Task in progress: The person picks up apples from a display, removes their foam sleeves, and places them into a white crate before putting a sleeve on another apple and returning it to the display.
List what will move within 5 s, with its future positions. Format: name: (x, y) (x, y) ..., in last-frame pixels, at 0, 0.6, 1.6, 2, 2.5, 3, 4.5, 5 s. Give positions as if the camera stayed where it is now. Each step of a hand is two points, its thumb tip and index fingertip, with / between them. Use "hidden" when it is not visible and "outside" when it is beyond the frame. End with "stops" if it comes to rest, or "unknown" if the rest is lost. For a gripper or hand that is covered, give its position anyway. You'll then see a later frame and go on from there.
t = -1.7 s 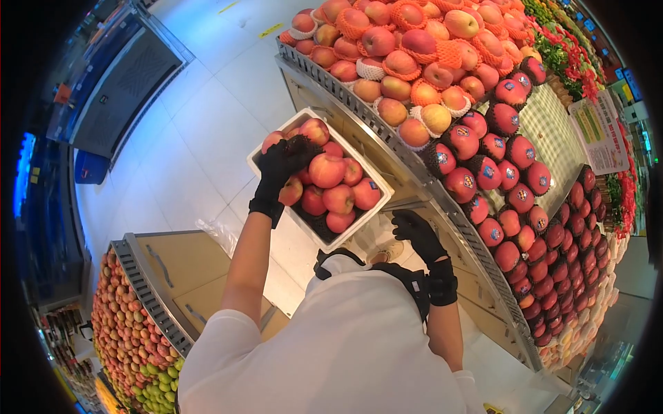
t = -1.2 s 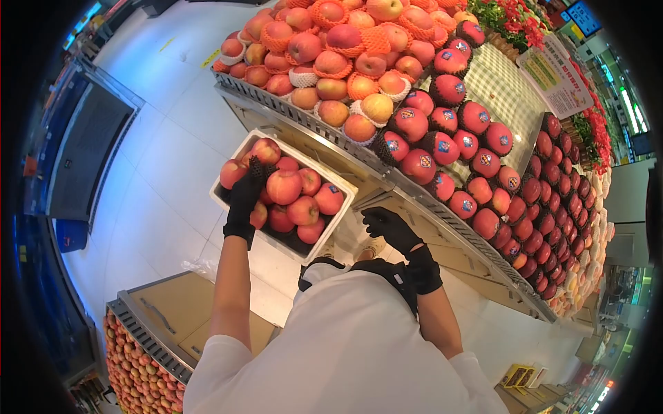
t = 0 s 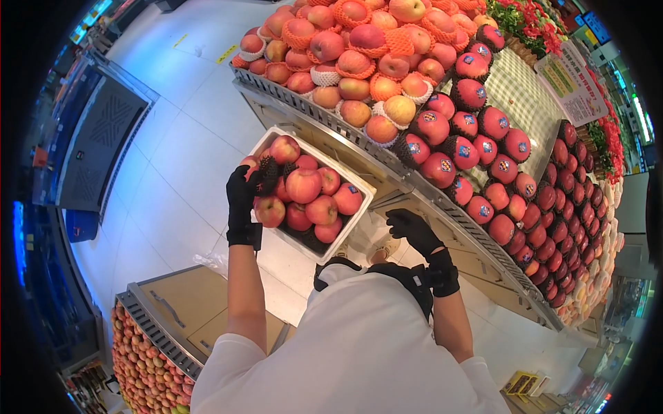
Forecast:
left hand: (257, 174)/(247, 168) (259, 173)/(253, 168) (382, 215)/(376, 201) (431, 235)/(428, 221) (463, 240)/(460, 226) (461, 249)/(458, 237) (414, 277)/(411, 269) (381, 259)/(379, 252)
right hand: (393, 221)/(387, 215) (407, 222)/(401, 219) (480, 233)/(474, 239) (503, 242)/(498, 241) (521, 249)/(518, 243) (525, 254)/(523, 248) (497, 243)/(492, 247) (483, 235)/(478, 236)

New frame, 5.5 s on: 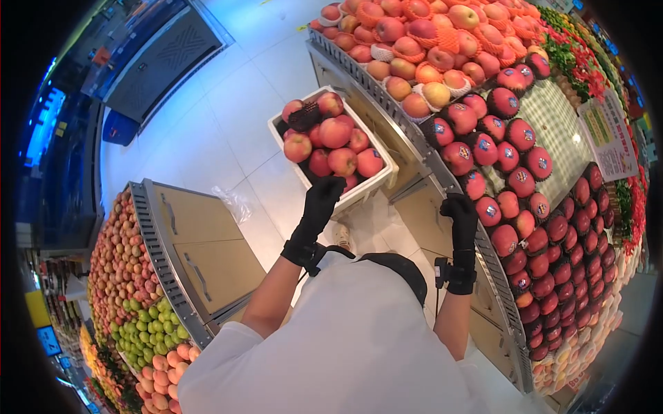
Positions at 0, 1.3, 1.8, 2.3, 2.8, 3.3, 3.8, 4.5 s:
large red apple with blue sticker: (334, 132) (334, 132) (328, 128) (328, 124) (324, 110) (350, 131) (398, 166) (468, 200)
left hand: (341, 186)/(342, 182) (277, 176)/(272, 168) (274, 184)/(267, 177) (275, 181)/(267, 173) (283, 170)/(273, 159) (353, 149)/(339, 109) (391, 189)/(387, 139) (471, 229)/(475, 179)
right hand: (452, 201)/(448, 196) (347, 143)/(355, 126) (319, 119)/(316, 113) (317, 109)/(311, 104) (306, 92)/(296, 90) (330, 139)/(345, 103) (408, 163)/(421, 144) (500, 204)/(492, 190)

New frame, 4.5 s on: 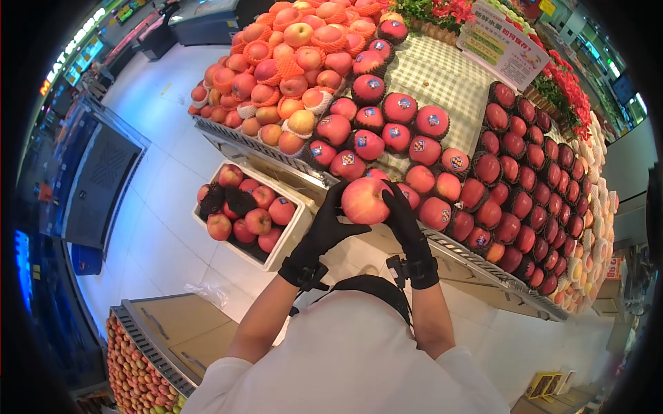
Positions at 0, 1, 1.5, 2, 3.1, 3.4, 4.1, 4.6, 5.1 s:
large red apple with blue sticker: (367, 201) (388, 177) (384, 175) (392, 179) (374, 180) (378, 181) (374, 177) (387, 181) (390, 182)
left hand: (368, 230)/(350, 182) (386, 202)/(375, 152) (372, 192)/(369, 154) (380, 205)/(376, 152) (366, 181)/(375, 170) (349, 160)/(381, 197) (366, 175)/(371, 168) (387, 209)/(378, 150) (394, 212)/(382, 153)
right hand: (386, 191)/(379, 181) (407, 174)/(401, 165) (415, 167)/(399, 156) (424, 172)/(405, 160) (367, 201)/(392, 154) (375, 192)/(395, 158) (399, 170)/(393, 160) (412, 172)/(396, 164) (404, 181)/(412, 157)

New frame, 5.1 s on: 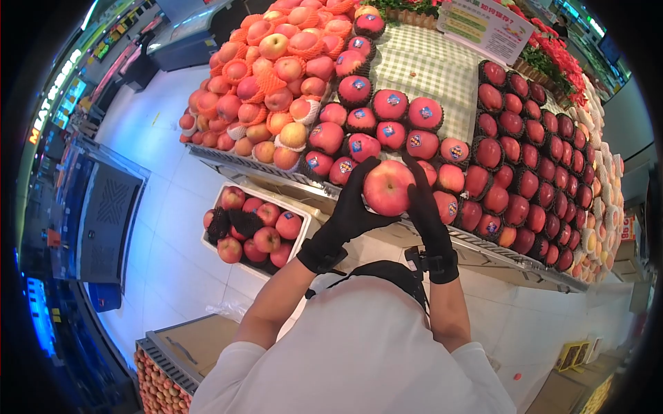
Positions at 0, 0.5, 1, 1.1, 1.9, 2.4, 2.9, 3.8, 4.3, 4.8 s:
large red apple with blue sticker: (390, 188) (381, 192) (387, 186) (386, 184) (382, 186) (386, 184) (405, 186) (406, 194) (401, 179) (397, 186)
black foam net sleeve: (219, 225) (219, 225) (219, 225) (219, 225) (204, 221) (242, 183) (294, 166) (356, 159) (375, 165) (387, 160)
left hand: (397, 219)/(377, 161) (387, 220)/(368, 168) (276, 219)/(269, 210) (257, 222)/(249, 214) (204, 229)/(208, 229) (237, 192)/(228, 185) (290, 170)/(295, 153) (357, 171)/(354, 146) (370, 182)/(381, 154) (371, 194)/(404, 174)
right hand: (404, 185)/(408, 158) (393, 189)/(387, 179) (398, 188)/(393, 182) (399, 184)/(392, 181) (389, 193)/(390, 184) (397, 188)/(393, 180) (423, 184)/(406, 179) (425, 193)/(412, 181) (409, 177)/(406, 169) (397, 185)/(407, 165)

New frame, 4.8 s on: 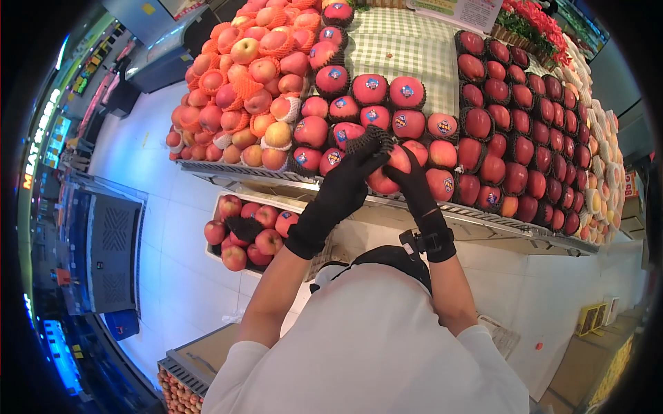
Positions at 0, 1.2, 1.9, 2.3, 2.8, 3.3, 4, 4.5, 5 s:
large red apple with blue sticker: (386, 170) (381, 162) (390, 173) (395, 178) (377, 152) (376, 133) (392, 119) (392, 106) (393, 112)
black foam net sleeve: (372, 145) (357, 161) (400, 199) (410, 201) (370, 121) (365, 101) (387, 87) (381, 76) (388, 83)
left hand: (359, 182)/(389, 156) (372, 174)/(366, 151) (378, 179)/(381, 155) (389, 195)/(377, 160) (368, 173)/(361, 128) (363, 137)/(363, 119) (388, 130)/(378, 104) (380, 115)/(368, 93) (374, 105)/(378, 100)
right hand: (386, 169)/(394, 147) (373, 178)/(398, 140) (409, 170)/(407, 170) (422, 164)/(418, 159) (395, 148)/(393, 135) (383, 135)/(388, 120) (400, 121)/(400, 105) (405, 113)/(406, 100) (402, 123)/(403, 106)

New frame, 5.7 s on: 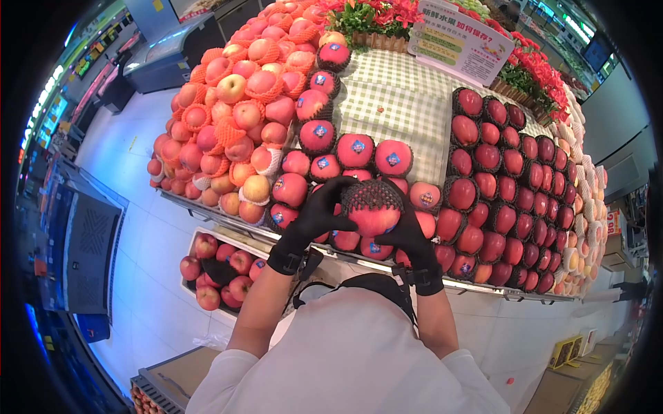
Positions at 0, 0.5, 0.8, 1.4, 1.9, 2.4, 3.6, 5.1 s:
large red apple with blue sticker: (374, 209) (378, 208) (380, 203) (384, 197) (391, 197) (348, 183) (371, 216) (441, 166)
black foam net sleeve: (373, 195) (376, 193) (380, 185) (384, 179) (393, 179) (367, 182) (377, 200) (453, 175)
left hand: (356, 227)/(355, 181) (359, 223)/(354, 177) (351, 197)/(350, 183) (357, 188)/(357, 177) (381, 222)/(387, 172) (358, 207)/(340, 162) (365, 233)/(375, 193) (438, 184)/(443, 149)
right hand: (373, 238)/(385, 184) (371, 234)/(391, 183) (374, 225)/(400, 176) (373, 214)/(402, 168) (380, 209)/(401, 174) (402, 203)/(408, 183) (396, 224)/(397, 215) (407, 228)/(404, 222)

